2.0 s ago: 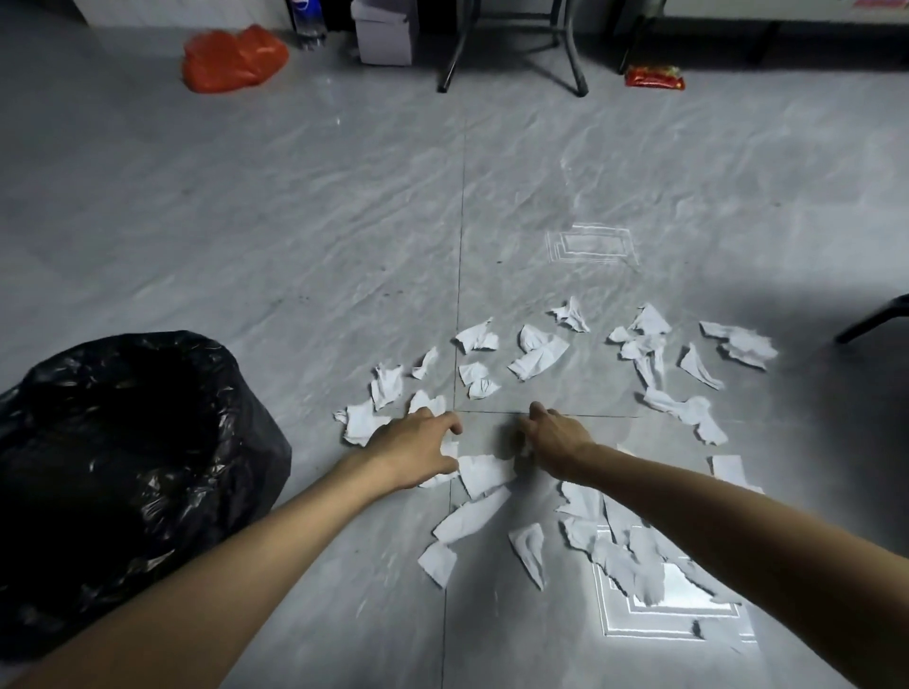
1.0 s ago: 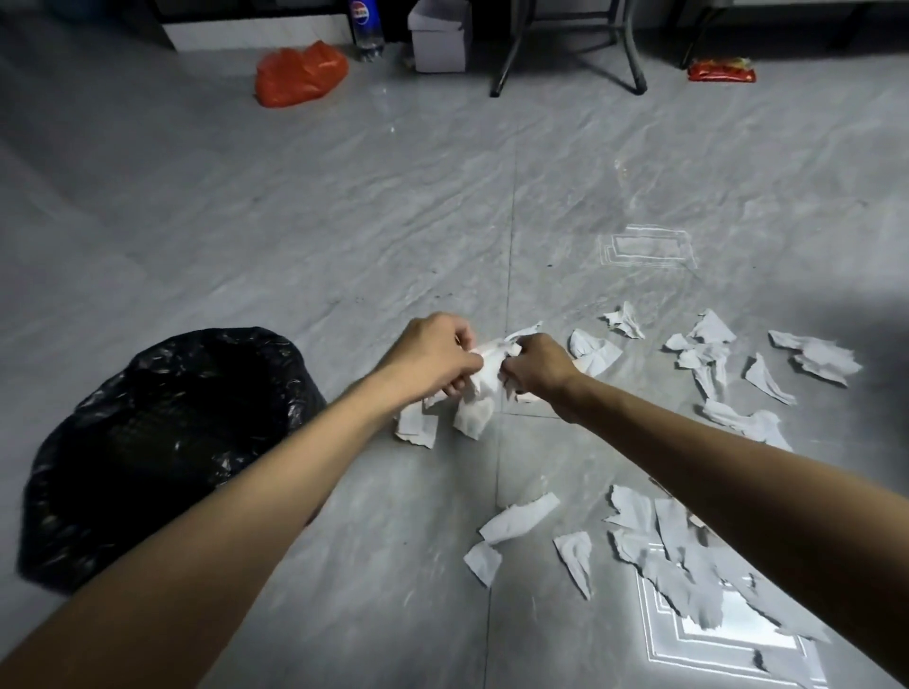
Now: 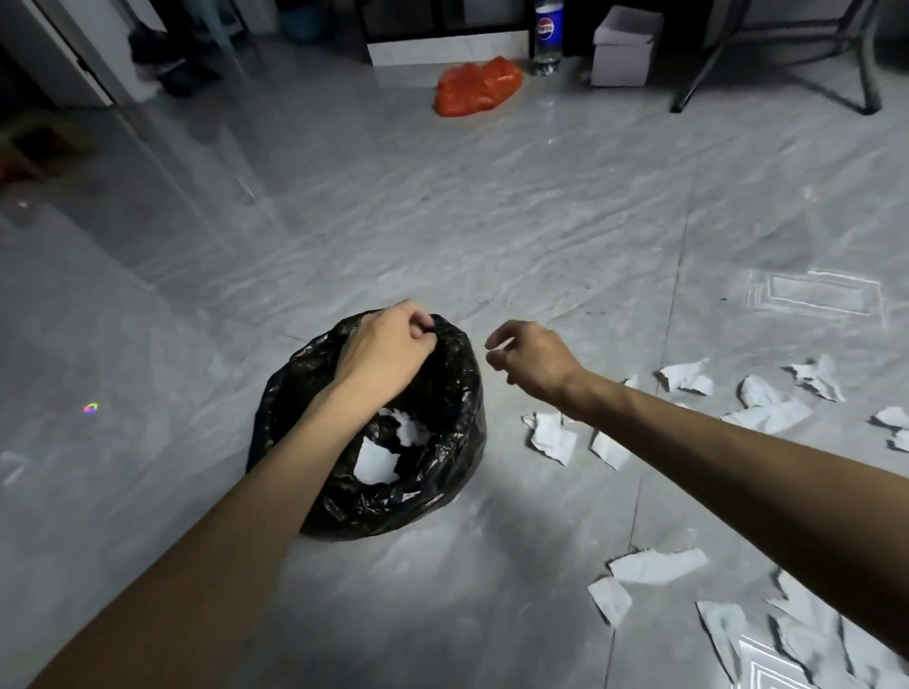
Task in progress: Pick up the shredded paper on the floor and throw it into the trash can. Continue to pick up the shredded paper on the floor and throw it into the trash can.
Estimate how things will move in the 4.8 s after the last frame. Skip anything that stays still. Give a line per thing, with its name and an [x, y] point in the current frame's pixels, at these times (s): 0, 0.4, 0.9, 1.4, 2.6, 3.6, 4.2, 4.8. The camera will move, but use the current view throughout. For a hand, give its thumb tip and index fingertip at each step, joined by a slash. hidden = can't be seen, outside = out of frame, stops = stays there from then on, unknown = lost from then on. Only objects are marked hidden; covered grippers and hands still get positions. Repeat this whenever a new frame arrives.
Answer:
ragged square paper scrap: [551, 436] [551, 436] [562, 467] [579, 351] hidden hidden hidden hidden
long white paper strip: [658, 565] [658, 565] [610, 618] [596, 441] hidden hidden hidden hidden
small square paper scrap: [611, 599] [611, 599] [599, 621] hidden hidden hidden hidden hidden
flat white paper scrap: [611, 449] [611, 449] [611, 449] hidden [611, 447] [674, 421] [590, 350] hidden
wrinkled white paper scrap: [580, 403] [580, 403] [580, 403] [580, 403] [580, 403] [627, 387] [545, 315] hidden
tiny white paper scrap: [622, 390] [622, 390] [622, 390] [622, 390] [622, 390] [631, 386] [538, 348] hidden
small crumpled paper scrap: [682, 422] [682, 422] [682, 422] [682, 422] [682, 422] [681, 422] [594, 350] hidden
left hand: [441, 335]/[444, 326] [589, 416]/[583, 396] [540, 452]/[544, 451] [553, 342]/[556, 341] [591, 378]/[596, 350] [625, 398]/[606, 386] [534, 325]/[503, 329] [356, 375]/[368, 357]
right hand: [499, 365]/[496, 357] [647, 560]/[625, 530] [607, 603]/[620, 598] [590, 430]/[601, 435] [614, 462]/[607, 446] [675, 426]/[689, 436] [572, 354]/[585, 360] [423, 358]/[431, 322]

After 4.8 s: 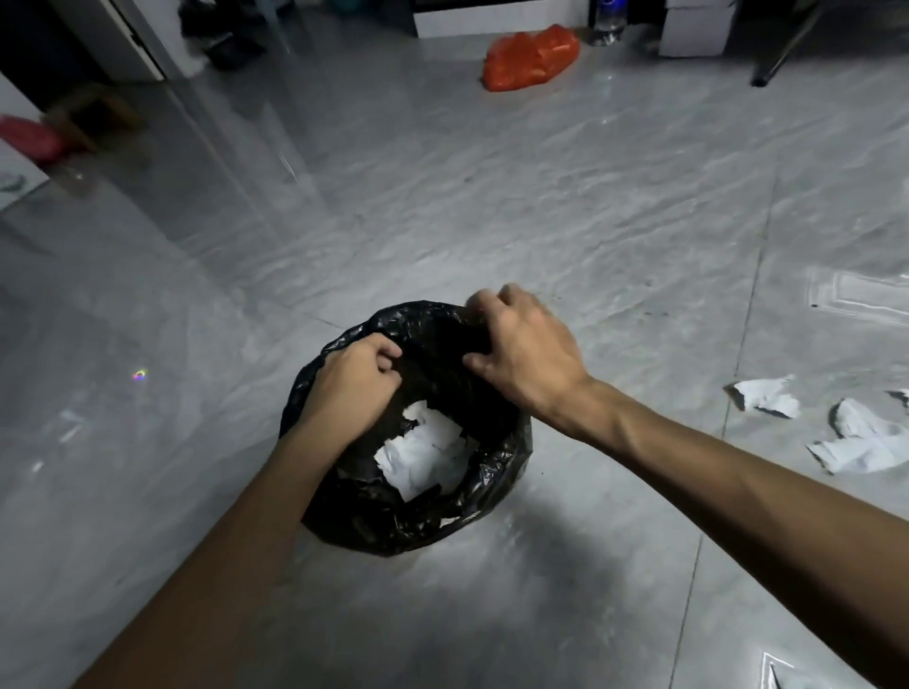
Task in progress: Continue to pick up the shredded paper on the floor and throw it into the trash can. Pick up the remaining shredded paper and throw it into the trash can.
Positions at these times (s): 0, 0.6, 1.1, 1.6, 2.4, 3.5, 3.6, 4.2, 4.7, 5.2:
trash can with black liner: [408, 426] [532, 403] stops
creased white paper scrap: [767, 396] [767, 396] [767, 396] [767, 396] [767, 396] [767, 396] [767, 396] [800, 408] outside [566, 354]
folded white paper scrap: [861, 440] [861, 440] [861, 440] [861, 440] [861, 440] [861, 440] [861, 440] [873, 431] [903, 394] [700, 257]
left hand: [391, 375]/[406, 355] [677, 335]/[679, 329] [908, 532]/outside outside outside [859, 336]/[866, 306] [878, 357]/[874, 330] [805, 419]/[796, 388] outside [576, 359]/[571, 360]
right hand: [468, 362]/[478, 320] [667, 363]/[663, 360] outside/[907, 613] outside outside [875, 469]/[884, 438] [866, 485]/[876, 441] [893, 457]/outside [903, 411]/[892, 411] [703, 295]/[711, 310]

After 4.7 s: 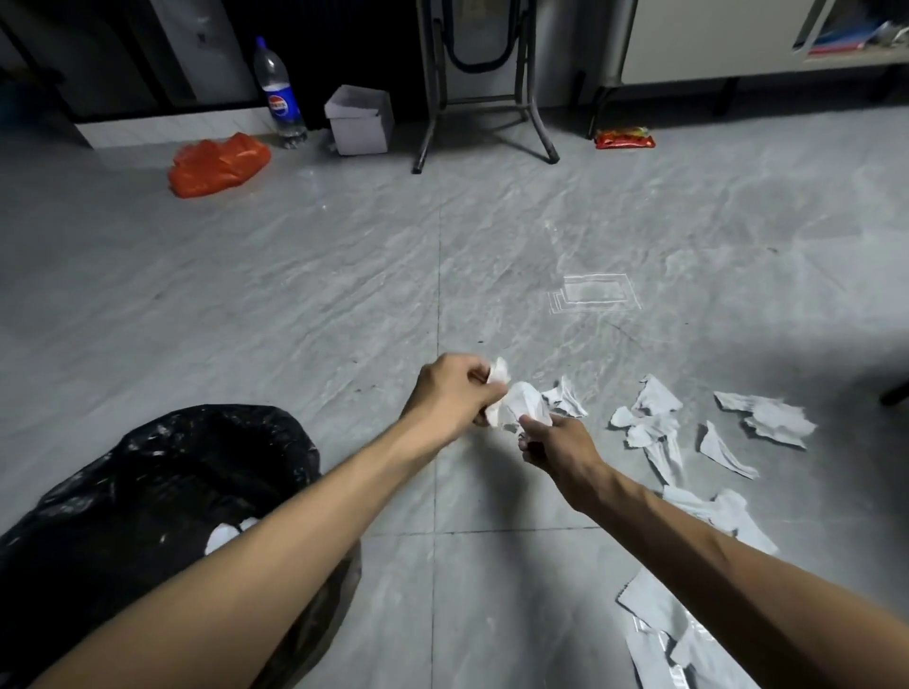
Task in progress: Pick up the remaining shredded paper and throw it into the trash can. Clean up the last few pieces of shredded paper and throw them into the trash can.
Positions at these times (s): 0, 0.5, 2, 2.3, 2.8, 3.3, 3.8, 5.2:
creased white paper scrap: [496, 381] [181, 509] hidden hidden hidden hidden hidden hidden
folded white paper scrap: [523, 406] [241, 378] hidden hidden hidden hidden hidden hidden
rectangular white paper scrap: [650, 599] hidden [677, 671] [654, 599] [510, 470] [172, 539] hidden hidden
large ragged paper scrap: [710, 656] hidden [765, 645] [706, 649] [539, 556] [213, 459] hidden hidden
narrow white paper scrap: hidden hidden hidden hidden hidden [347, 593] [347, 593] [625, 586]
left hand: [500, 390]/[498, 400] [184, 513]/[176, 518] [647, 639]/[639, 626] [630, 577]/[629, 571] [481, 471]/[484, 472] [130, 538]/[130, 536] [363, 424]/[372, 402] [619, 576]/[633, 581]
right hand: [523, 422]/[517, 425] [245, 419]/[244, 436] [825, 656]/[824, 656] [741, 669]/[748, 664] [552, 562]/[553, 565] [195, 480]/[184, 470] [440, 449]/[429, 451] outside

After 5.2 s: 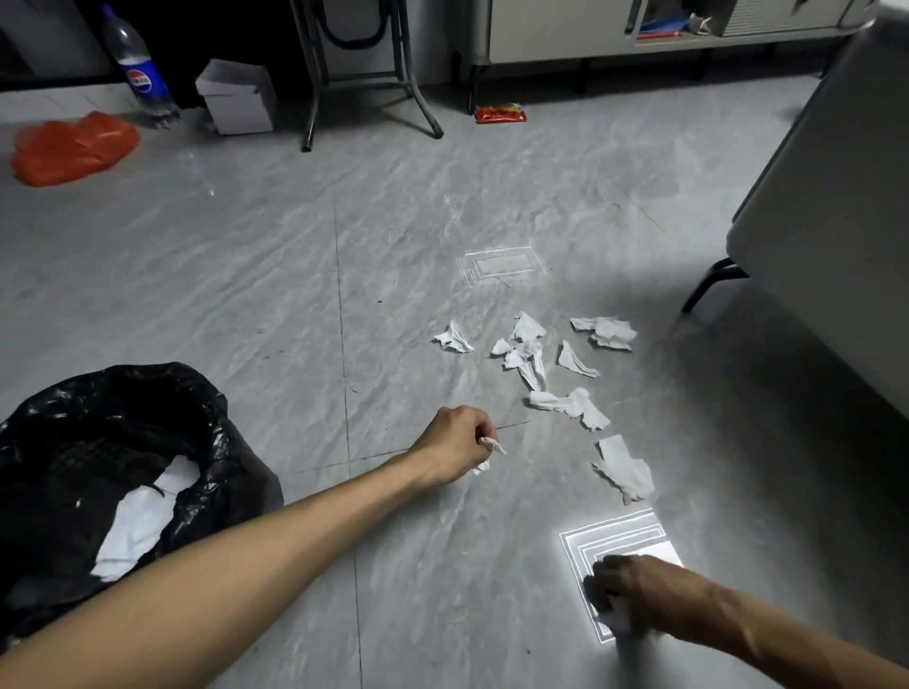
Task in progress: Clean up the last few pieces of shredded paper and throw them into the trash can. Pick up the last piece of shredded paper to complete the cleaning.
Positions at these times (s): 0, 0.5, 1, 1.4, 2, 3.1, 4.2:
trash can with black liner: [121, 497] [121, 497] [121, 497] [135, 505] [242, 438] stops
torn white paper scrap: [614, 611] [466, 437] [125, 409] hidden hidden hidden hidden
narrow white paper scrap: [487, 453] [415, 385] [79, 483] hidden hidden hidden hidden
broad white paper scrap: [623, 467] [623, 467] [623, 467] [623, 467] [623, 467] [589, 403] [346, 275]
long twisted paper scrap: [570, 405] [570, 405] [570, 405] [570, 405] [570, 405] [560, 395] [256, 339]
left hand: [480, 445]/[492, 447] [401, 380]/[416, 375] [76, 470]/[85, 446] [124, 401]/[146, 380] [446, 312]/[450, 304] [545, 397]/[535, 393] [249, 327]/[237, 341]
right hand: [612, 618]/[612, 610] [448, 444]/[458, 441] [108, 418]/[117, 401] [225, 424]/[244, 433] [481, 349]/[481, 352] [595, 416]/[591, 416] [352, 296]/[352, 301]

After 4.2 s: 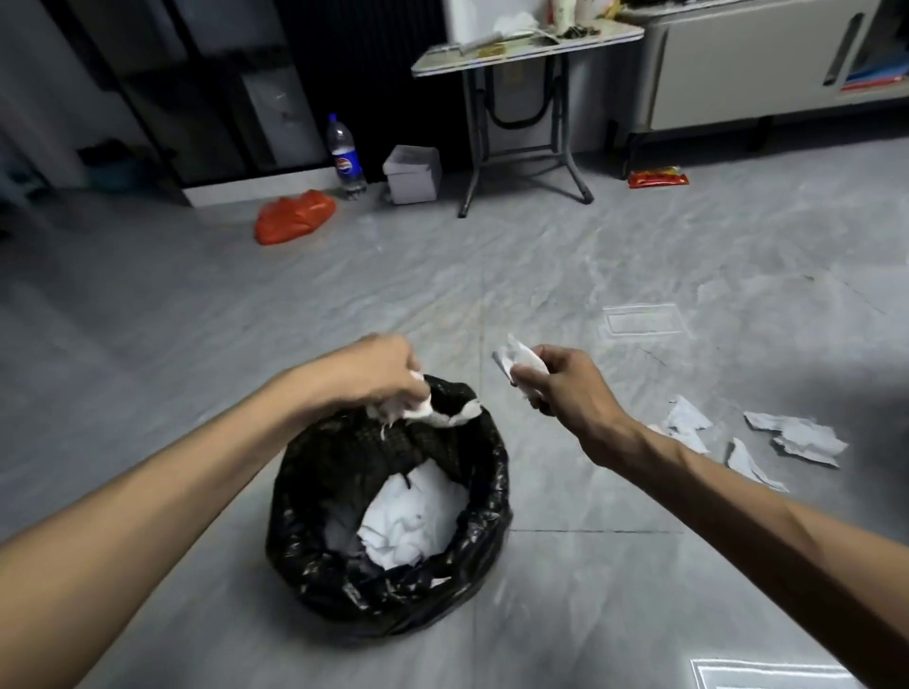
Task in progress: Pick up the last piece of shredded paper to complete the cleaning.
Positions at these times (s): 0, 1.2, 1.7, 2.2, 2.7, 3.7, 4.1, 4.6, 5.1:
small twisted paper scrap: hidden [613, 427] [624, 422] [655, 451] [480, 394] hidden hidden hidden hidden
curved white paper strip: [753, 466] [753, 466] [719, 465] [711, 458] [544, 365] hidden hidden hidden hidden
triangular white paper scrap: [686, 416] [686, 416] [686, 416] [686, 416] [686, 416] [686, 416] [686, 416] [698, 438] [725, 418]
layered white paper scrap: [801, 436] [801, 436] [801, 436] [801, 436] [801, 436] [773, 424] [776, 419] [792, 416] [741, 425]
left hand: [420, 396]/[409, 409] [616, 420]/[612, 396] [623, 419]/[622, 421] [650, 455]/[645, 456] [477, 416]/[448, 402] [674, 393]/[674, 382] [710, 418]/[709, 404] [693, 444]/[694, 454] [707, 411]/[715, 410]
right hand: [512, 375]/[511, 379] [691, 459]/[690, 460] [741, 472]/[731, 476] [714, 455]/[722, 454] [535, 363]/[544, 365] [773, 438]/[776, 423] [800, 422]/[815, 432] [811, 404]/[804, 410] [745, 434]/[753, 441]

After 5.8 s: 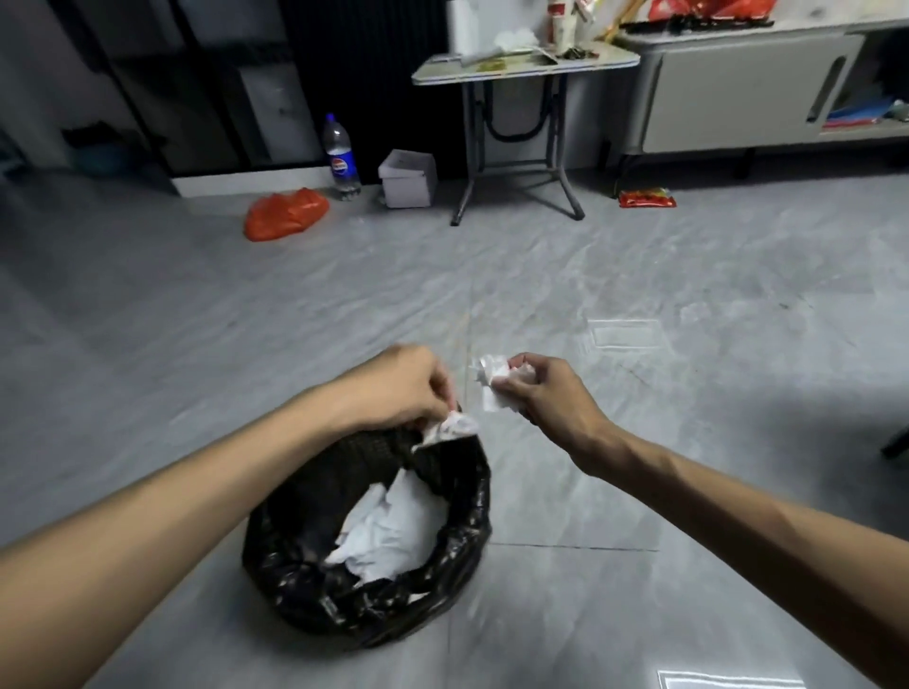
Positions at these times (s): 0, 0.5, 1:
trash can with black liner: [369, 523] [386, 514] [296, 557]
left hand: [445, 415]/[451, 418] [346, 435]/[362, 432] [347, 429]/[356, 431]
right hand: [494, 381]/[502, 391] [414, 423]/[425, 405] [373, 508]/[379, 512]

